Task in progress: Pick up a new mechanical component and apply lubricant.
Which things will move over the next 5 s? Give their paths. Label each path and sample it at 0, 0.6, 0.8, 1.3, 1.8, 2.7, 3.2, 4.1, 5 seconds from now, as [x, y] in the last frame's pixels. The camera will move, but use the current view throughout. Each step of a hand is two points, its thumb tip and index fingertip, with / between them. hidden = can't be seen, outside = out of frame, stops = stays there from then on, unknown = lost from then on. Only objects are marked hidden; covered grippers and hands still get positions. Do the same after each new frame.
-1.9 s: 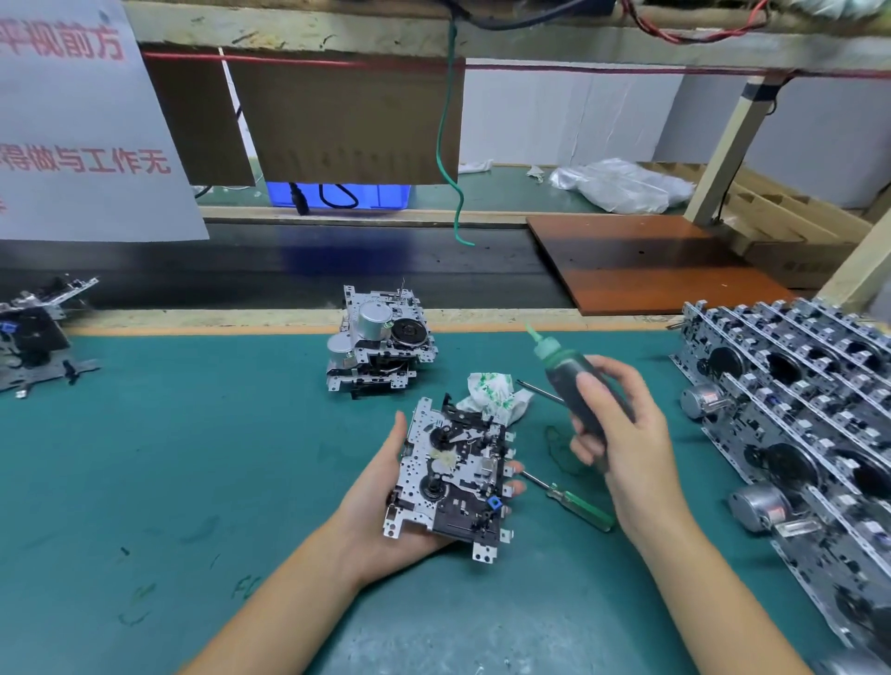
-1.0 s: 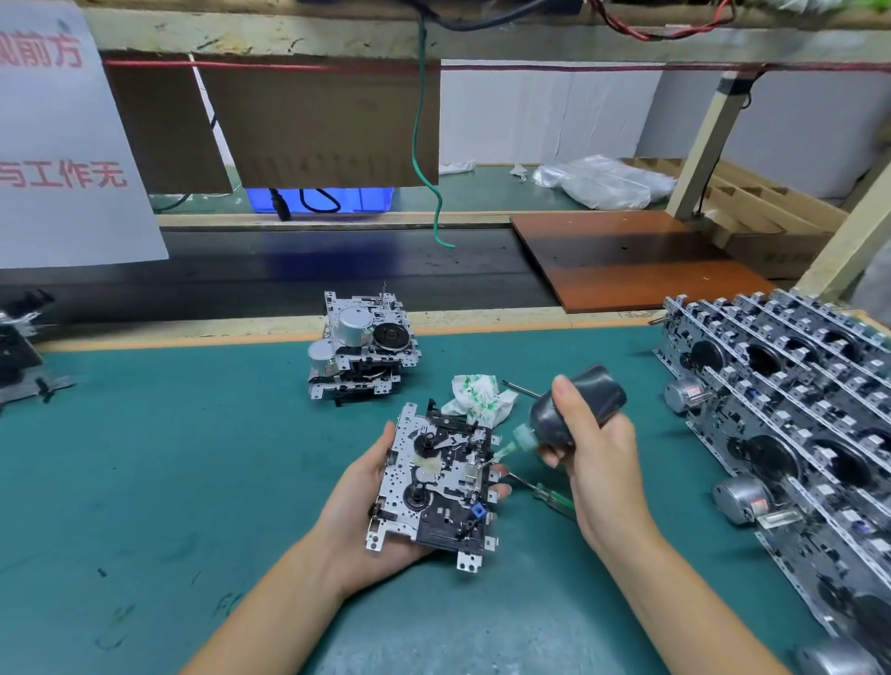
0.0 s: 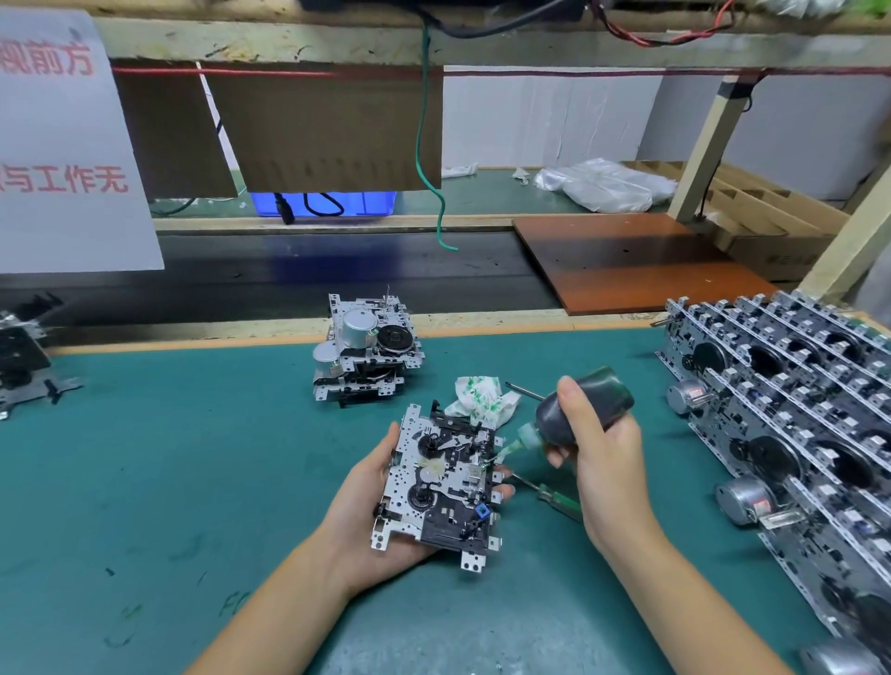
cassette deck mechanism: [441, 484] [442, 485] [441, 481] [442, 553] [469, 537] [464, 532] [467, 545] stops
lubricant bottle with green nozzle: [578, 409] [577, 396] [560, 404] [554, 419] stops
left hand: [411, 421]/[481, 448] [408, 420]/[480, 449] [389, 409]/[478, 451] [415, 421]/[460, 512] [435, 594]/[360, 577] [465, 617]/[384, 607] [455, 653]/[373, 617] [460, 647]/[365, 615] [457, 624]/[372, 620]
right hand: [560, 386]/[558, 413] [564, 378]/[572, 380] [539, 408]/[577, 386] [537, 547]/[506, 493] [504, 587]/[564, 574] [500, 602]/[560, 592] [508, 602]/[569, 597] [502, 611]/[567, 608] [500, 616]/[567, 602]

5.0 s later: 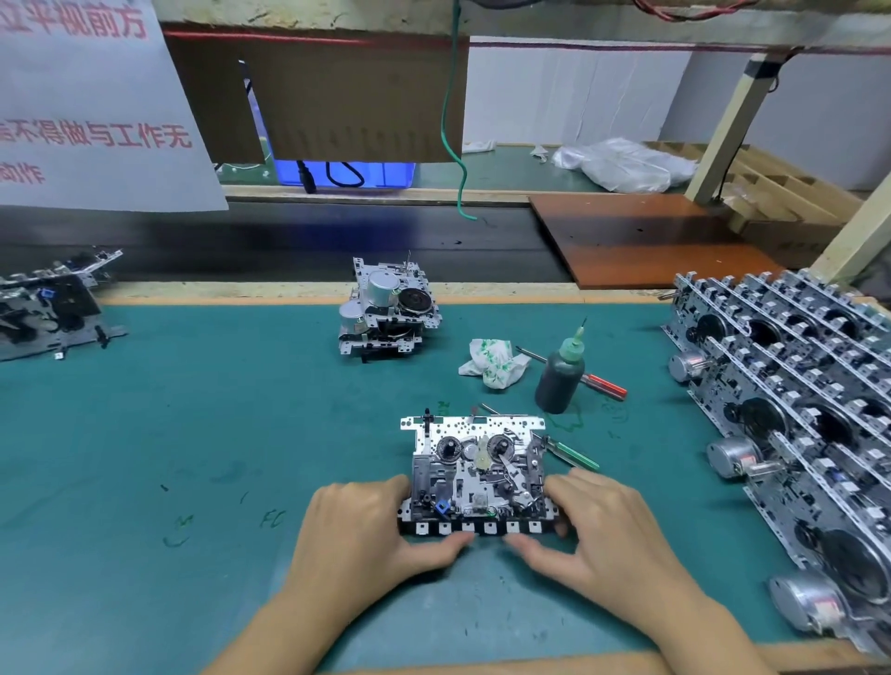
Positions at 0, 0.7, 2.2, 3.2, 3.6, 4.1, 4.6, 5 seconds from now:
cassette deck mechanism: [475, 475] [476, 476] [473, 490] [472, 486] [473, 485] [469, 483] [563, 416] outside
left hand: [468, 538]/[394, 532] [477, 557]/[413, 537] [469, 451]/[490, 427] [469, 449]/[489, 417] [469, 452]/[492, 426] [474, 458]/[489, 428] [553, 379]/[536, 380] outside
right hand: [505, 537]/[565, 529] [499, 533]/[566, 525] [482, 502]/[485, 462] [473, 504]/[473, 461] [482, 506]/[480, 452] [503, 473]/[531, 459] [582, 397]/[621, 419] outside

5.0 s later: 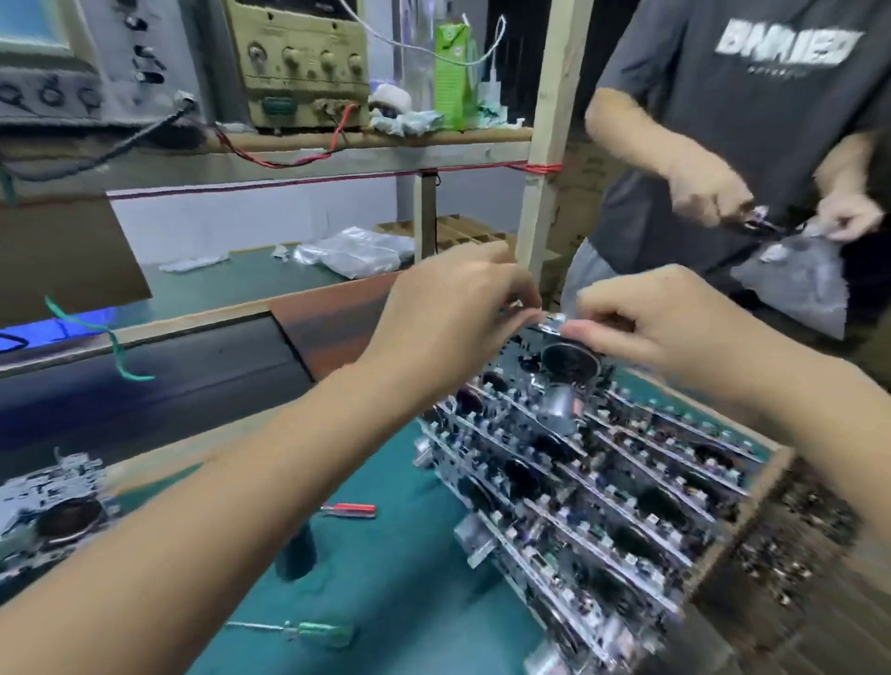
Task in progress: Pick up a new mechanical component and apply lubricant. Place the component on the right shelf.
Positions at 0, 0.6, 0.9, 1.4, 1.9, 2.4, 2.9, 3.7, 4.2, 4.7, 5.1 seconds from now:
cassette deck mechanism: [546, 359] [710, 424] [712, 403] hidden hidden hidden hidden hidden hidden hidden hidden
left hand: [546, 301]/[538, 296] [719, 409]/[688, 397] [710, 408]/[696, 376] outside/[221, 662] unknown
right hand: [558, 324]/[613, 340] [709, 409]/[749, 421] [696, 387]/[725, 379] outside unknown

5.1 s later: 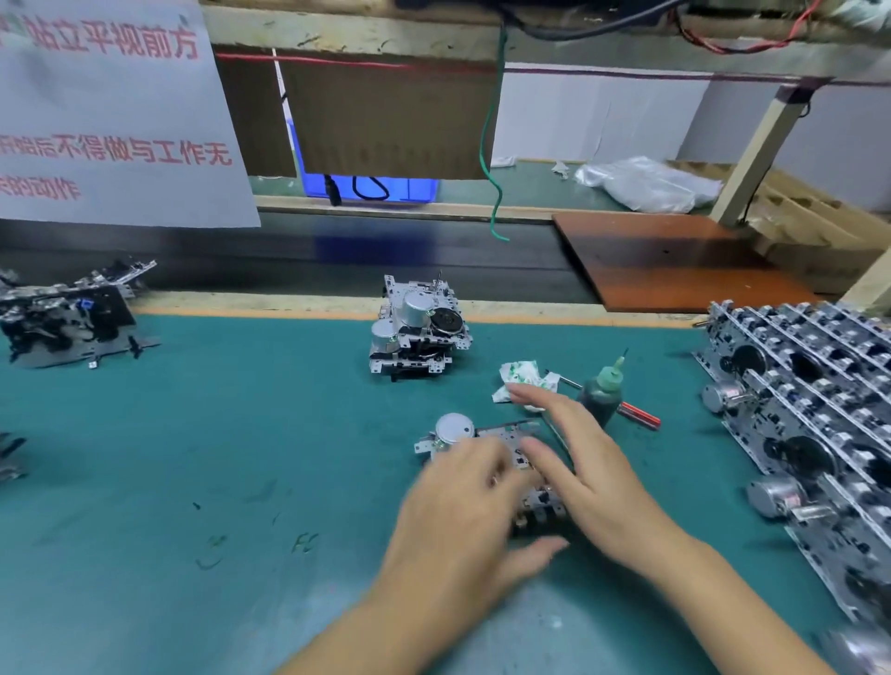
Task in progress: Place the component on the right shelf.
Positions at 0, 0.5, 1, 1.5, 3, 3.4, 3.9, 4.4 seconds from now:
cassette deck mechanism: [494, 466] [505, 471] [519, 470] [512, 476] [461, 456] stops
green-handled screwdriver: [544, 432] [544, 432] [544, 432] hidden [575, 494] [580, 531] [583, 535] [587, 539]
left hand: [564, 544]/[535, 487] [476, 540]/[465, 393] [494, 549]/[482, 388] [493, 563]/[478, 395] [426, 395]/[492, 432] [427, 393]/[498, 434] [427, 391]/[498, 435] [428, 389]/[464, 427]
right hand: [517, 439]/[498, 396] [568, 442]/[557, 413] [570, 436]/[560, 420] [513, 548]/[507, 409] [522, 444]/[538, 465] [497, 473]/[523, 518] [499, 469]/[518, 510] [494, 465]/[535, 527]

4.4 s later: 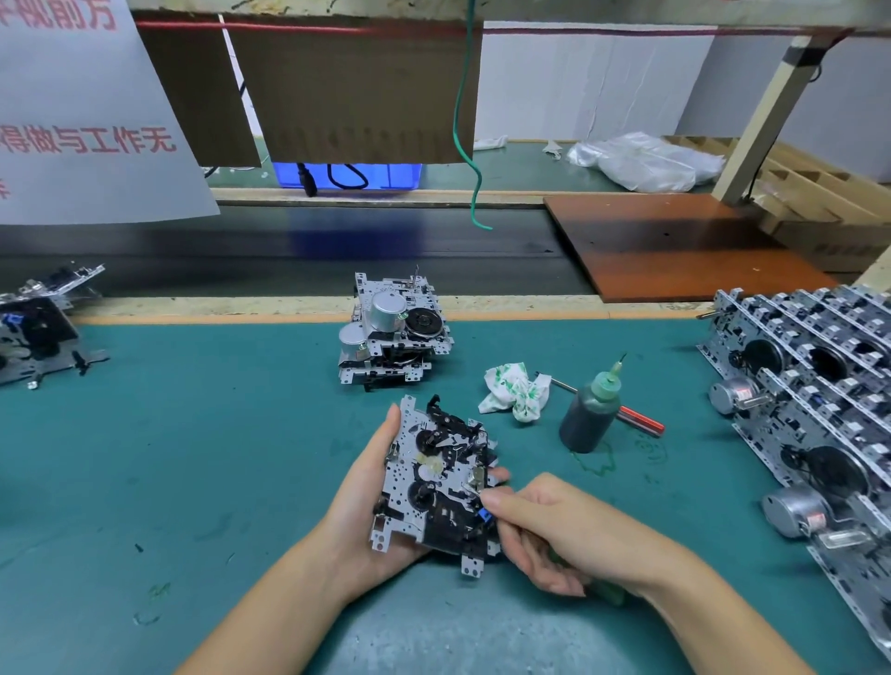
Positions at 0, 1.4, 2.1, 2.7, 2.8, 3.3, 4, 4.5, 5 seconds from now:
cassette deck mechanism: [437, 484] [435, 454] [437, 480] [438, 482] [438, 483] [438, 482] [437, 481] [439, 475] [470, 538]
lubricant bottle with green nozzle: [590, 413] [590, 413] [589, 405] [598, 421] [597, 421] [588, 422] [586, 423] [584, 404] [569, 417]
green-handled screwdriver: [582, 575] [547, 457] [577, 518] stops
left hand: [400, 404]/[446, 440] [355, 386]/[471, 430] [406, 410]/[489, 438] [410, 412]/[490, 439] [410, 411]/[490, 440] [408, 410]/[489, 438] [406, 411]/[486, 437] [391, 403]/[488, 443] [454, 421]/[512, 470]
right hand: [475, 490]/[521, 566] [525, 435]/[522, 475] [574, 396]/[580, 374] [591, 393]/[581, 421] [590, 395]/[581, 421] [580, 399]/[568, 418] [577, 402]/[563, 411] [561, 419]/[593, 387] [551, 558]/[535, 478]

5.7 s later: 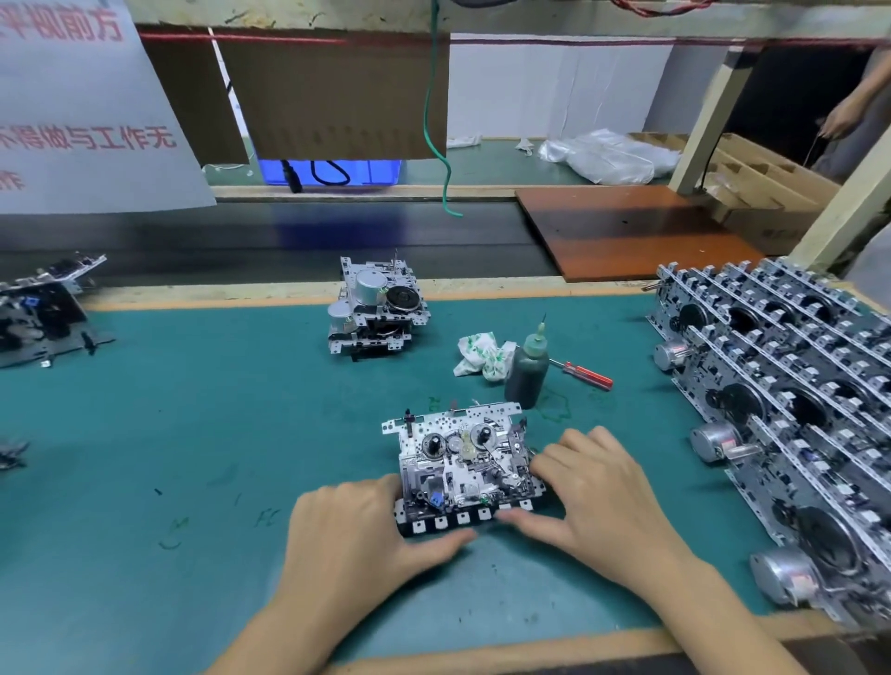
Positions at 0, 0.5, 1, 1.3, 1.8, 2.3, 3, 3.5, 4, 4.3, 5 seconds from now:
left hand: [474, 537]/[395, 540] [462, 526]/[383, 531] [468, 546]/[386, 530] [462, 521]/[384, 529] [471, 552]/[386, 533] [454, 526]/[390, 523] [445, 522]/[379, 530] [463, 532]/[383, 535] [469, 541]/[404, 535] [463, 520]/[387, 543] [462, 534]/[401, 538]
right hand: [497, 502]/[551, 491] [491, 508]/[551, 501] [485, 510]/[552, 500] [495, 502]/[548, 494] [490, 511]/[553, 499] [501, 508]/[559, 500] [497, 519]/[557, 506] [490, 513]/[550, 506] [495, 511]/[550, 502] [485, 531]/[545, 508] [493, 507]/[548, 504]

